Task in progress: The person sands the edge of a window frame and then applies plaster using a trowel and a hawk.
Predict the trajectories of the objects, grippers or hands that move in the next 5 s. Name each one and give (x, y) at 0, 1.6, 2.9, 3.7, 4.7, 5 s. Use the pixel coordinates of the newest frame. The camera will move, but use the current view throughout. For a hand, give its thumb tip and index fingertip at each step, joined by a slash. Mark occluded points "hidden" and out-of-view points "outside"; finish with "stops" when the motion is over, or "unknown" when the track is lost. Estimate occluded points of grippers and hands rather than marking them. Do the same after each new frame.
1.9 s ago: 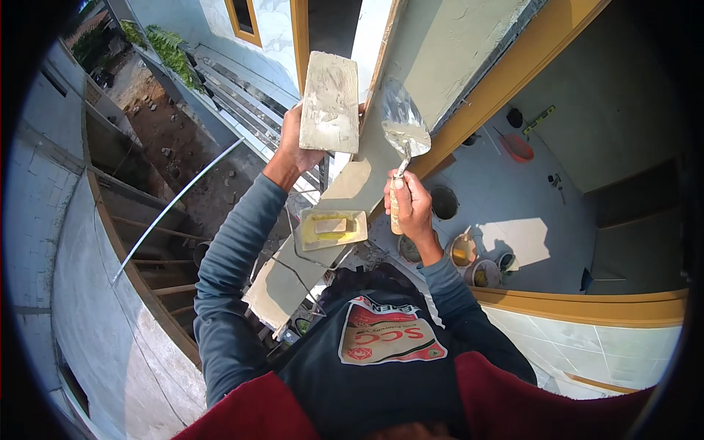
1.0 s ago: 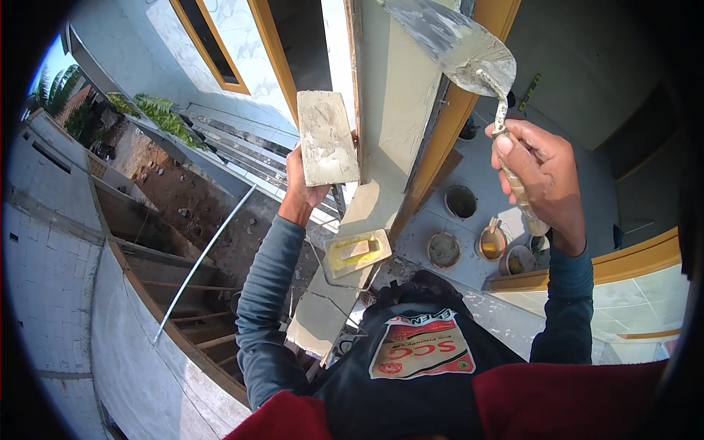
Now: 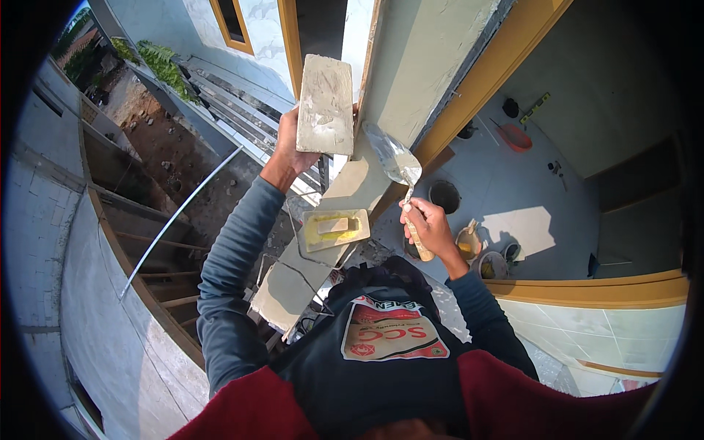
pointed steel trowel with wooden handle: (405, 173) (382, 199) (353, 187) (428, 153) (412, 173) (430, 173)
rectangular plaster-covered hawk: (326, 106) (316, 139) (285, 195) (296, 198) (273, 206) (267, 212)
left hand: (308, 102)/(335, 94) (296, 136)/(316, 127) (286, 181)/(310, 178) (281, 210)/(291, 182) (267, 216)/(271, 193) (261, 221)/(264, 197)
right hand: (407, 206)/(400, 207) (401, 242)/(405, 222) (368, 231)/(375, 215) (409, 200)/(411, 186) (414, 210)/(409, 207) (426, 215)/(424, 211)

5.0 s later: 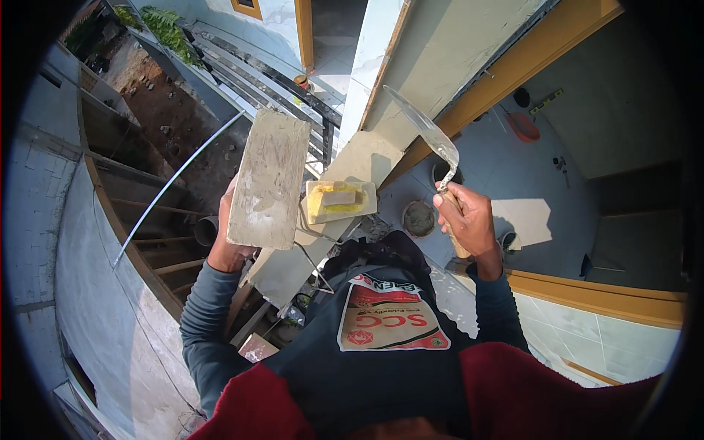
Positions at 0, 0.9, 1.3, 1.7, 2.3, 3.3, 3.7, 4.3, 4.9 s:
pointed steel trowel with wooden handle: (445, 152) (430, 162) (536, 98) (525, 66) (494, 121) (454, 123) (480, 107) outside outside
left hand: (262, 189)/(267, 163) (255, 189)/(263, 168) (254, 184)/(265, 165) (260, 175)/(272, 154) (248, 184)/(260, 168) (252, 187)/(262, 169) (257, 177)/(271, 159) (254, 175)/(271, 160) (250, 176)/(267, 161)
right hand: (437, 196)/(435, 191) (433, 202)/(442, 200) (516, 169)/(523, 153) (519, 122)/(501, 109) (506, 166)/(505, 187) (456, 166)/(447, 172) (488, 158)/(493, 178) (602, 49)/(565, 42) (605, 49)/(564, 39)

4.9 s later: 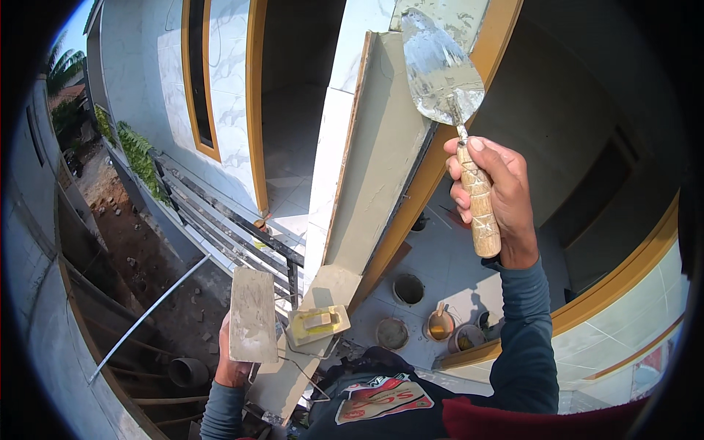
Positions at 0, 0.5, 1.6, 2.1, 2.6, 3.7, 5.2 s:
pointed steel trowel with wooden handle: (452, 104) (404, 196) (392, 251) (380, 283) (417, 225) (354, 310) (372, 248)
rectangular plaster-covered hawk: (253, 315) (257, 316) (260, 314) (253, 319) (257, 315) (288, 302) (263, 320)
left hand: (239, 311)/(251, 299) (245, 312)/(257, 299) (258, 319)/(261, 300) (244, 322)/(249, 306) (248, 318)/(255, 301) (275, 292)/(302, 284) (252, 326)/(261, 310)
right hand: (476, 141)/(450, 149) (412, 233)/(399, 236) (396, 290)/(400, 295) (385, 310)/(392, 306) (411, 277)/(408, 272) (400, 307)/(388, 331) (375, 287)/(363, 284)

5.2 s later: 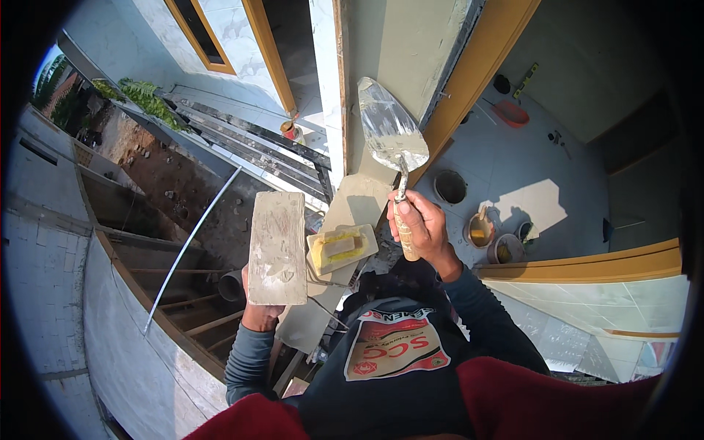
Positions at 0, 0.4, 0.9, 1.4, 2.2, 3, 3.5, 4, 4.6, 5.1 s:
pointed steel trowel with wooden handle: (399, 154) (397, 177) (426, 189) (435, 154) (438, 158) (397, 255) (334, 213) (394, 202) (415, 234) (402, 162)
rectangular plaster-covered hawk: (278, 247) (278, 248) (279, 250) (282, 248) (274, 249) (265, 204) (249, 220) (255, 208) (315, 228) (308, 258)
left hand: (266, 257)/(276, 237) (274, 261)/(279, 240) (273, 258)/(279, 239) (276, 257)/(281, 238) (269, 259)/(276, 238) (257, 210)/(276, 198) (259, 206)/(270, 202) (251, 210)/(265, 199) (291, 239)/(317, 218) (296, 265)/(302, 239)
right hand: (403, 204)/(389, 198) (398, 215)/(391, 210) (435, 226)/(438, 218) (449, 198)/(457, 199) (445, 208)/(454, 198) (426, 261)/(415, 281) (356, 253)/(359, 233) (413, 253)/(417, 226) (444, 264)/(447, 248) (397, 210)/(391, 190)

